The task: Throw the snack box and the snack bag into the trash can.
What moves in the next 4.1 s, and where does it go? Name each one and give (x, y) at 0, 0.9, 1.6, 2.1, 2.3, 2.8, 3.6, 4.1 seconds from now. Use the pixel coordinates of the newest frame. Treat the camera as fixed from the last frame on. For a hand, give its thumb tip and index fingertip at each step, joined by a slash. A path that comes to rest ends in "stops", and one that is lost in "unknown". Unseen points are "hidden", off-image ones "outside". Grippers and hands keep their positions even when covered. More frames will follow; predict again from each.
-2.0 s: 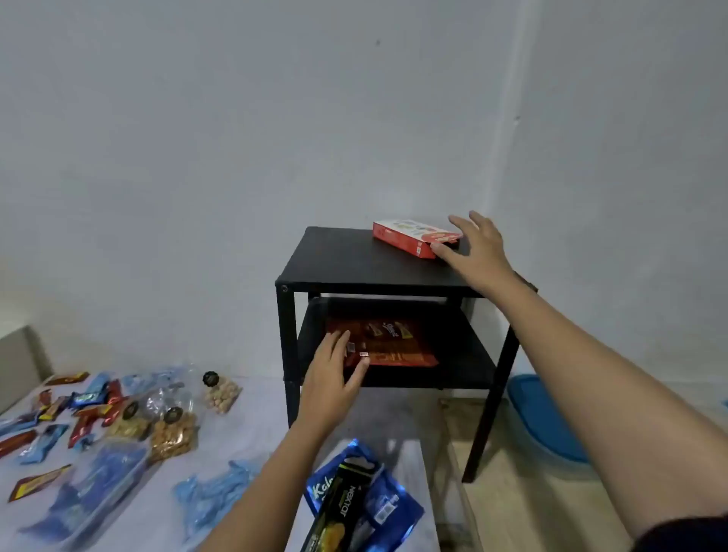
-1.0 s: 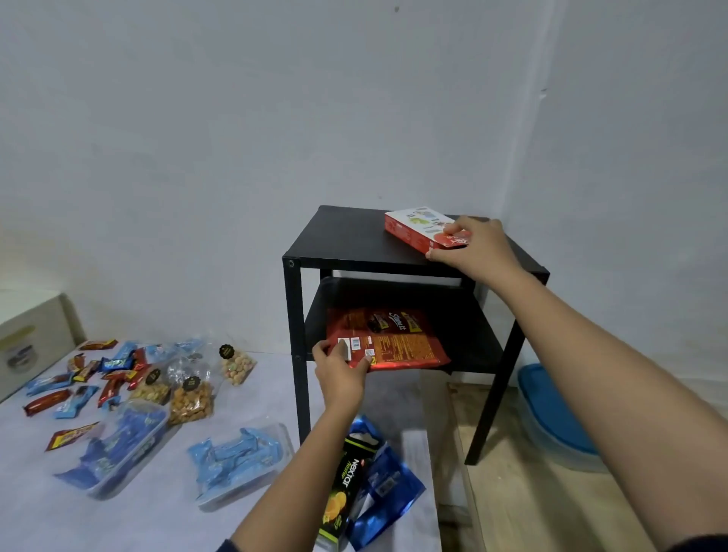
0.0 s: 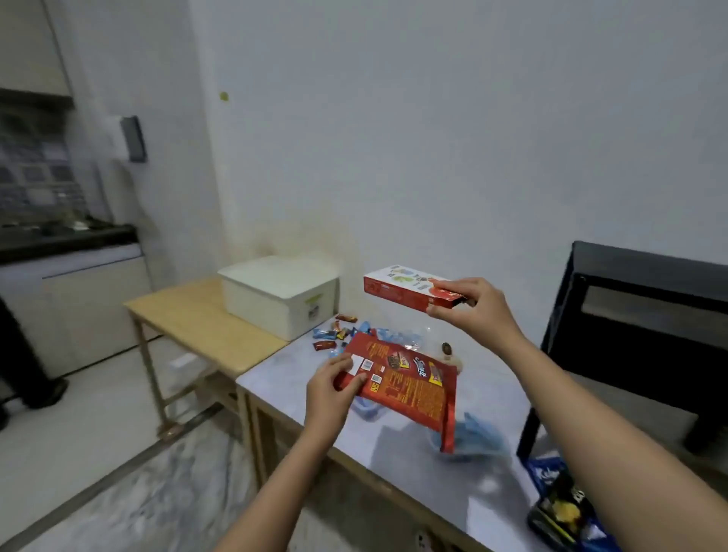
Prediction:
red and white snack box: (412, 289) outside outside outside hidden hidden hidden hidden
red snack bag: (400, 380) outside outside outside outside stops
left hand: (363, 371)/(352, 354) outside outside outside outside outside (331, 343)/(328, 332) (508, 446)/(508, 432)
right hand: (426, 313)/(432, 286) (21, 432)/(14, 420) outside outside outside (42, 433)/(43, 426) (376, 355)/(376, 347) (569, 493)/(573, 477)

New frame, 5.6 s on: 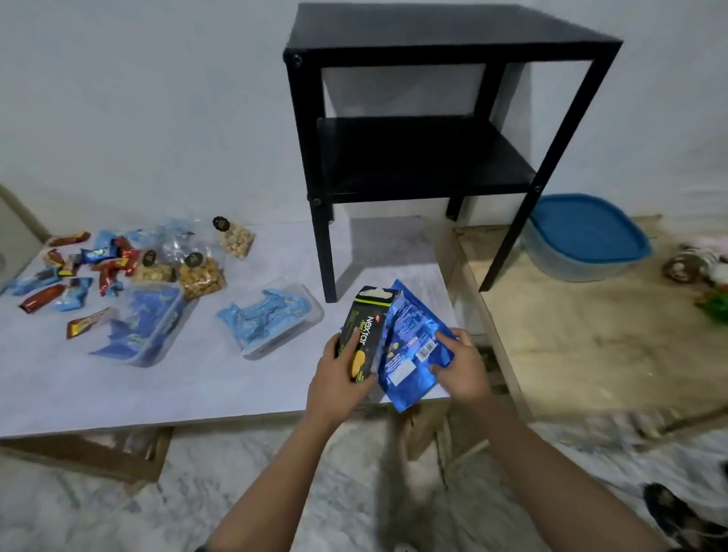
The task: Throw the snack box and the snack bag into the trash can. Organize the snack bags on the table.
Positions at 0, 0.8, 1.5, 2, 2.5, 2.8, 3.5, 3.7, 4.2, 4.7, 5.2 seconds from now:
black snack box: (365, 333) outside outside outside outside outside outside outside hidden hidden hidden
blue snack bag: (411, 346) (27, 408) outside outside outside outside outside outside hidden hidden hidden
left hand: (376, 376)/(357, 328) outside outside outside outside outside outside outside unknown
right hand: (432, 367)/(437, 335) (88, 412)/(87, 348) outside outside outside outside outside outside unknown

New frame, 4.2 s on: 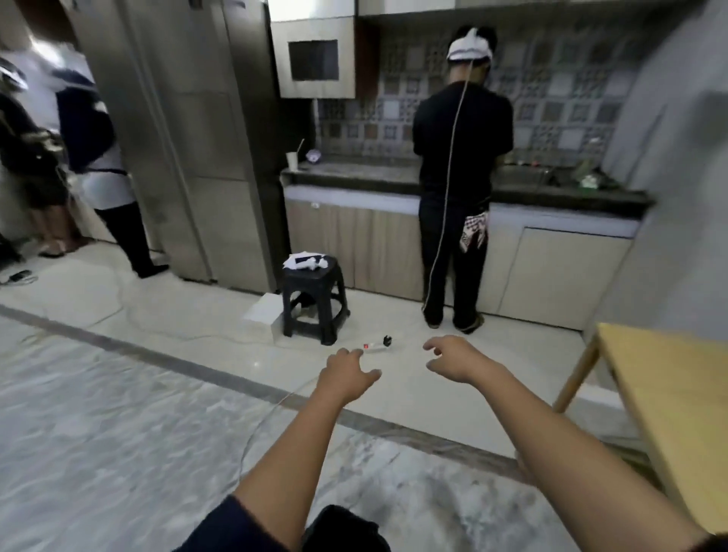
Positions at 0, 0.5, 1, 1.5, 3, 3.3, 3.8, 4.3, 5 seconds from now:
left hand: (381, 369)/(361, 349) outside unknown
right hand: (432, 362)/(424, 346) outside unknown

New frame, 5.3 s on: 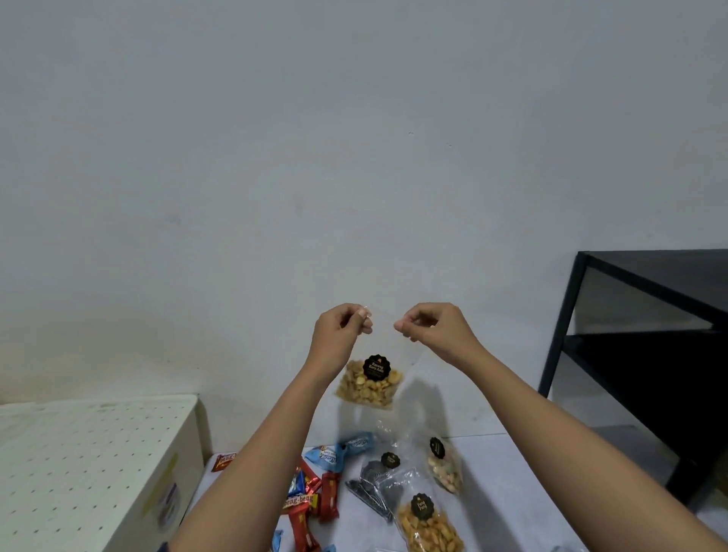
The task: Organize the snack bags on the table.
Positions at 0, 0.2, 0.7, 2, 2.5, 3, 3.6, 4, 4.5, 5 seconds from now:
clear bag of yellow nuts: (373, 370) (380, 365) (376, 368) (377, 369) (379, 376) (379, 382) (397, 396) (455, 434) (497, 476) (500, 501)
left hand: (364, 310)/(372, 317) (365, 312)/(373, 320) (365, 313)/(371, 318) (376, 318)/(379, 322) (379, 320)/(383, 325) (383, 324)/(388, 329) (387, 343)/(387, 348) (445, 387)/(448, 390) (484, 440)/(492, 446) (497, 455)/(484, 446)
right hand: (395, 325)/(402, 331) (402, 324)/(405, 332) (409, 321)/(411, 331) (394, 323)/(394, 328) (390, 323)/(391, 329) (389, 330)/(396, 337) (407, 346)/(405, 347) (471, 389)/(470, 390) (520, 454)/(518, 461) (519, 487)/(515, 490)

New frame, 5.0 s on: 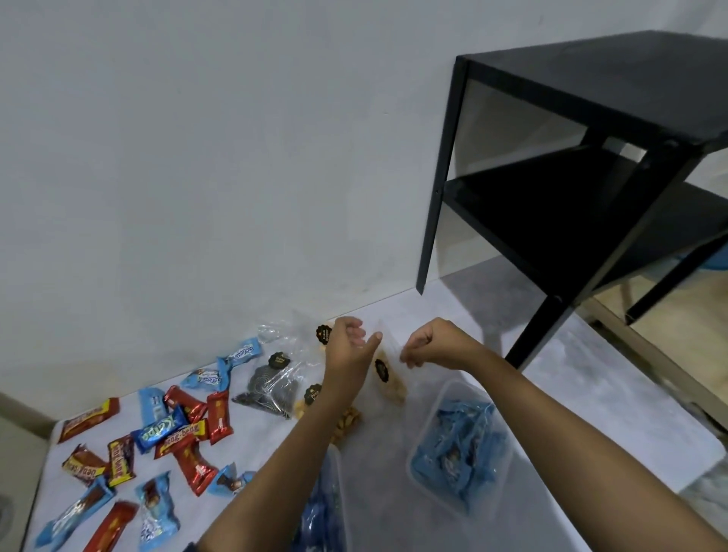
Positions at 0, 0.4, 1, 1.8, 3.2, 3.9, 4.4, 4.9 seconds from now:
clear bag of yellow nuts: (387, 376) (387, 383) (389, 386) (387, 375) (374, 312) stops
clear bag of pastel snacks: (325, 336) (325, 336) (325, 336) (325, 336) (325, 336) (334, 350) (336, 312) (315, 306)
left hand: (381, 333)/(368, 327) (374, 347)/(379, 363) (371, 354)/(378, 364) (369, 344)/(377, 353) (328, 299)/(310, 278) (292, 347)/(297, 346) (295, 285)/(302, 279) (276, 251)/(285, 252)
right hand: (404, 356)/(401, 359) (388, 367)/(388, 366) (388, 359)/(389, 368) (386, 375)/(389, 361) (386, 279)/(385, 262) (309, 324)/(312, 318) (351, 266)/(350, 272) (350, 249)/(352, 264)

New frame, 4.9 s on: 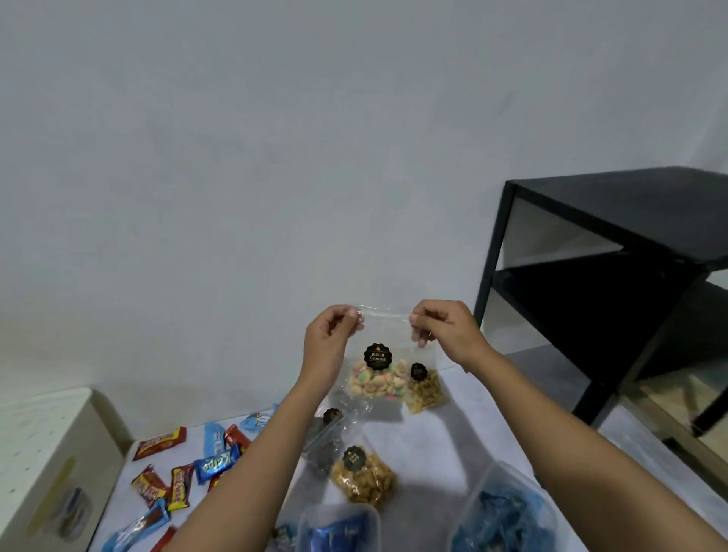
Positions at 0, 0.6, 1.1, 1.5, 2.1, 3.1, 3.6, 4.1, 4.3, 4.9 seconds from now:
clear bag of pastel snacks: (378, 362) (340, 362) (359, 368) (348, 368) (337, 376) (332, 371) (330, 369) (337, 372) (338, 369) (349, 373)
left hand: (355, 312)/(361, 314) (327, 299)/(333, 309) (345, 304)/(349, 310) (339, 304)/(345, 310) (334, 313)/(341, 318) (320, 312)/(327, 316) (324, 306)/(329, 311) (337, 308)/(339, 312) (337, 313)/(340, 316) (347, 316)/(351, 319)
right hand: (412, 318)/(413, 330) (376, 310)/(377, 320) (378, 307)/(378, 318) (364, 310)/(366, 319) (351, 314)/(351, 323) (354, 310)/(356, 321) (359, 315)/(360, 319) (368, 308)/(370, 314) (375, 310)/(376, 315) (365, 309)/(363, 315)

